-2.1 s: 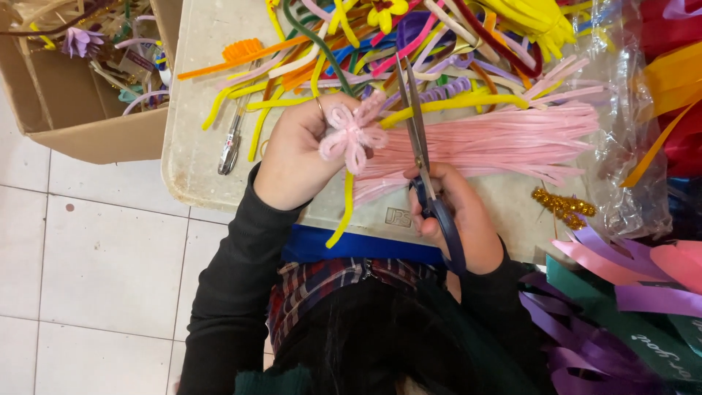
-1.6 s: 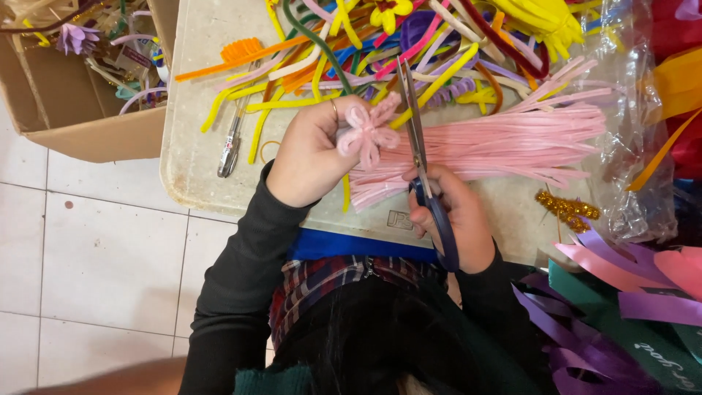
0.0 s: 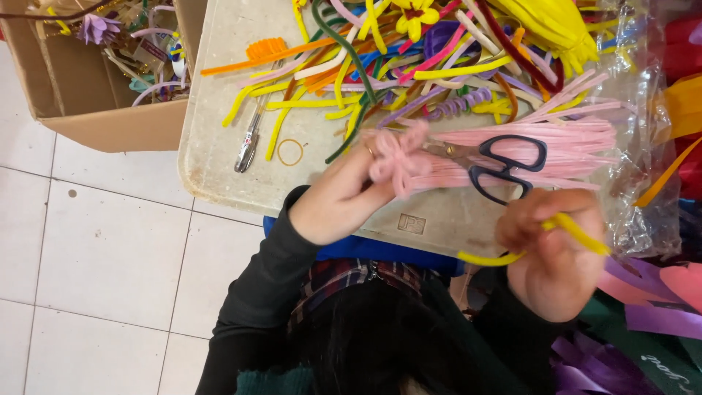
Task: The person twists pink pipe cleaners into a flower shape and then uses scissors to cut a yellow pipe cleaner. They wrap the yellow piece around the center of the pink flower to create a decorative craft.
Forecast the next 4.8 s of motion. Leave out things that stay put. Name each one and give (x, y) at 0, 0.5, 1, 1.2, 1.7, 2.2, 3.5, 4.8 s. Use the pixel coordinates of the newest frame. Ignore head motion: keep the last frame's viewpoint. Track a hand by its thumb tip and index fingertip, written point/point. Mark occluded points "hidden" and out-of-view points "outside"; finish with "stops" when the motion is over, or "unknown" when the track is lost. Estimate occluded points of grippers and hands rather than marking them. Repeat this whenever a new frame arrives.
pink pipe cleaner flower: (398, 157) (419, 219) (398, 213) (385, 231) (401, 233) (407, 222) (415, 225) (431, 226)
short yellow pipe cleaner piece: (532, 239) (462, 245) (453, 243) (445, 247) (419, 248) (422, 233) (449, 227) (431, 242)
left hand: (402, 177)/(393, 180) (419, 231)/(428, 218) (393, 218)/(398, 226) (388, 230)/(403, 223) (392, 232)/(406, 234) (398, 224)/(408, 236) (412, 225)/(417, 217) (424, 230)/(425, 223)
right hand: (553, 236)/(541, 218) (502, 229)/(437, 233) (466, 218)/(428, 209) (452, 219)/(433, 224) (426, 237)/(420, 228) (432, 230)/(425, 217) (478, 224)/(473, 212) (448, 251)/(444, 237)

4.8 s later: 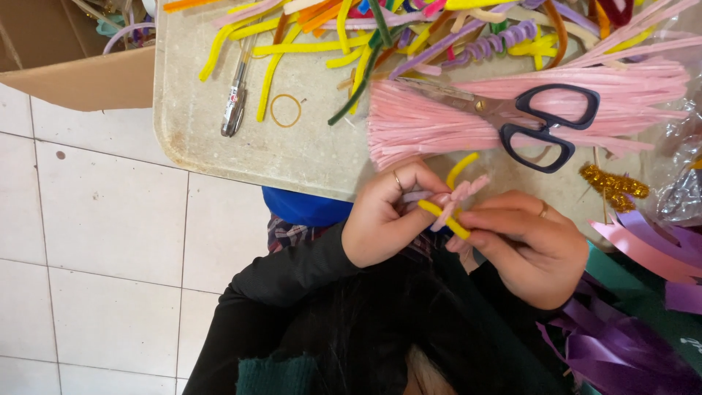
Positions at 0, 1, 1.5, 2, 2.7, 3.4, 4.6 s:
pink pipe cleaner flower: (450, 202) (454, 199) (452, 217) (445, 224) (431, 239) (438, 239) (431, 228)
short yellow pipe cleaner piece: (450, 221) (443, 199) (447, 220) (442, 225) (430, 234) (434, 235) (430, 231)
left hand: (442, 206)/(443, 198) (448, 222)/(446, 159) (427, 212)/(442, 202) (418, 205)/(428, 201) (413, 196)/(418, 190) (411, 220)/(430, 207) (422, 219)/(435, 196)
right hand: (470, 231)/(465, 215) (458, 223)/(472, 177) (454, 223)/(450, 198) (457, 233)/(445, 213) (436, 250)/(441, 237) (438, 251)/(438, 231) (434, 236)/(442, 218)

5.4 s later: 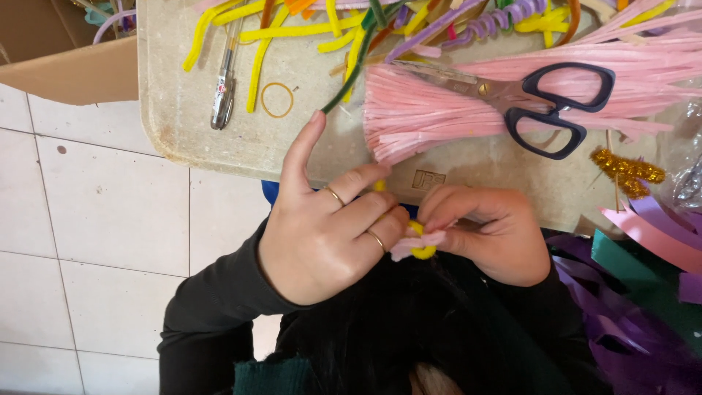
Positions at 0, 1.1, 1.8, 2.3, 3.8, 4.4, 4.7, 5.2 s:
pink pipe cleaner flower: (418, 241) (438, 190) (433, 234) (430, 261) (431, 239) (436, 242) (439, 247) (452, 267)
short yellow pipe cleaner piece: (420, 244) (426, 191) (417, 246) (430, 252) (430, 234) (435, 236) (433, 242) (438, 259)
left hand: (408, 201)/(385, 223) (421, 187)/(407, 196) (416, 258)/(437, 167) (419, 263)/(434, 243) (410, 238)/(440, 214) (413, 228)/(416, 223) (417, 237)/(423, 229) (416, 255)/(425, 241)
right hand: (433, 238)/(430, 234) (430, 187)/(443, 175) (435, 254)/(444, 242) (429, 268)/(435, 280) (453, 246)/(446, 227) (518, 265)/(433, 221) (474, 245)/(432, 240) (464, 259)/(453, 276)

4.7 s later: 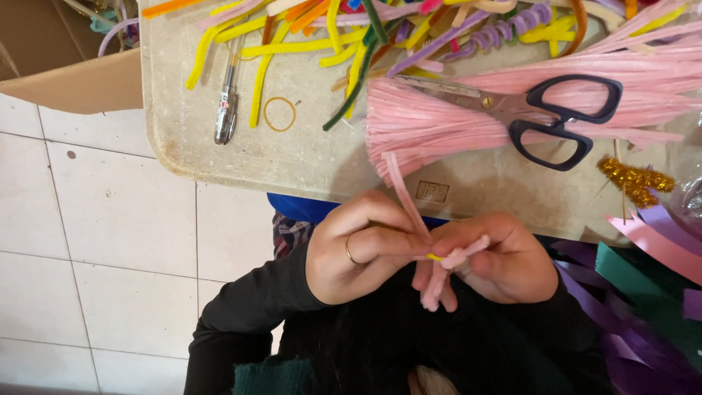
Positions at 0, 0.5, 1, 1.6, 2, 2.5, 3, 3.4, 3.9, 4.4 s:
pink pipe cleaner flower: (441, 263) (454, 283) (466, 306) (470, 317) (435, 307) (437, 314) (438, 312) (448, 285) (443, 245) (455, 264)
short yellow pipe cleaner piece: (435, 258) (440, 274) (447, 306) (440, 304) (421, 293) (416, 298) (410, 295) (416, 274) (422, 233) (414, 253)
left hand: (419, 254)/(425, 247) (419, 269)/(427, 256) (408, 319)/(436, 305) (414, 335)/(426, 293) (429, 273)/(415, 261) (418, 326)/(427, 312) (416, 317)/(424, 291) (399, 280)/(423, 271) (418, 237)/(409, 229) (435, 273)/(445, 245)
right hand: (477, 261)/(435, 255) (467, 276)/(455, 291) (476, 313)/(473, 328) (471, 321)/(466, 342) (432, 293)/(430, 333) (435, 315)/(435, 345) (430, 305)/(436, 334) (453, 286)/(442, 298) (435, 253)/(427, 252) (457, 275)/(451, 268)

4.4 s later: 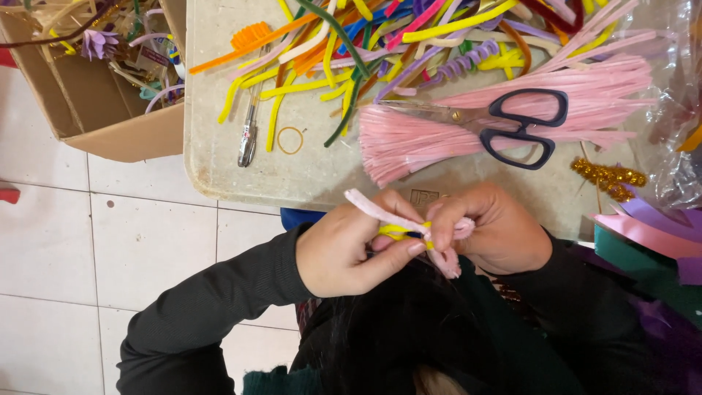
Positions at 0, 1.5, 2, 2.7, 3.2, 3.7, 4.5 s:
pink pipe cleaner flower: (439, 238) (450, 216) (441, 217) (438, 248) (433, 221) (420, 211) (429, 219)
short yellow pipe cleaner piece: (404, 233) (443, 213) (441, 214) (439, 245) (430, 225) (423, 209) (433, 213)
left hand: (421, 245)/(428, 221) (428, 209)/(432, 197) (433, 212)/(437, 191) (424, 240)/(439, 240) (422, 216)/(424, 222) (423, 214)/(425, 205) (423, 225)/(423, 218)
right hand: (442, 249)/(438, 246) (488, 197)/(477, 140) (468, 212)/(473, 199) (445, 250)/(430, 212) (417, 220)/(429, 206) (453, 187)/(440, 161) (451, 175)/(443, 174)

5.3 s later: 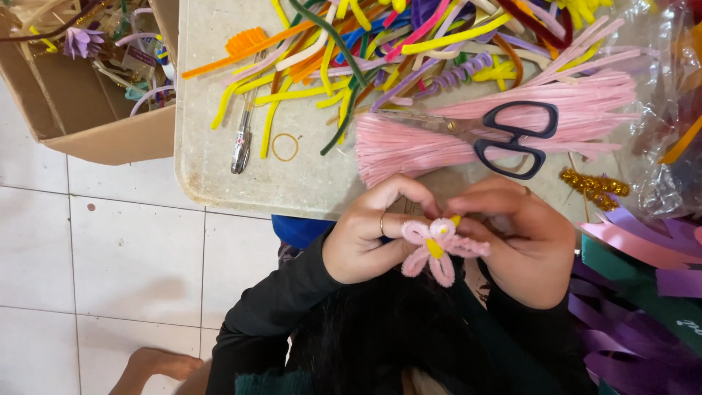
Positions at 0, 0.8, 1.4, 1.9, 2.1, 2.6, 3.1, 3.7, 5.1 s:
pink pipe cleaner flower: (435, 248) (431, 223) (425, 216) (431, 204) (431, 205) (433, 214) (430, 226) (436, 216) (438, 258)
short yellow pipe cleaner piece: (437, 245) (432, 220) (430, 214) (436, 200) (435, 202) (434, 203) (433, 225) (437, 219) (443, 256)
left hand: (423, 238)/(436, 240) (416, 219)/(430, 217) (416, 219)/(430, 202) (413, 207)/(418, 191) (409, 203)/(422, 189) (412, 209)/(432, 195) (414, 229)/(426, 219) (423, 224)/(432, 206) (422, 258)/(432, 252)
right hand: (457, 224)/(457, 204) (489, 208)/(475, 167) (451, 202)/(442, 201) (466, 186)/(461, 180) (453, 200)/(453, 194) (441, 204)/(445, 197) (467, 225)/(431, 206) (451, 236)/(435, 202) (442, 289)/(439, 230)

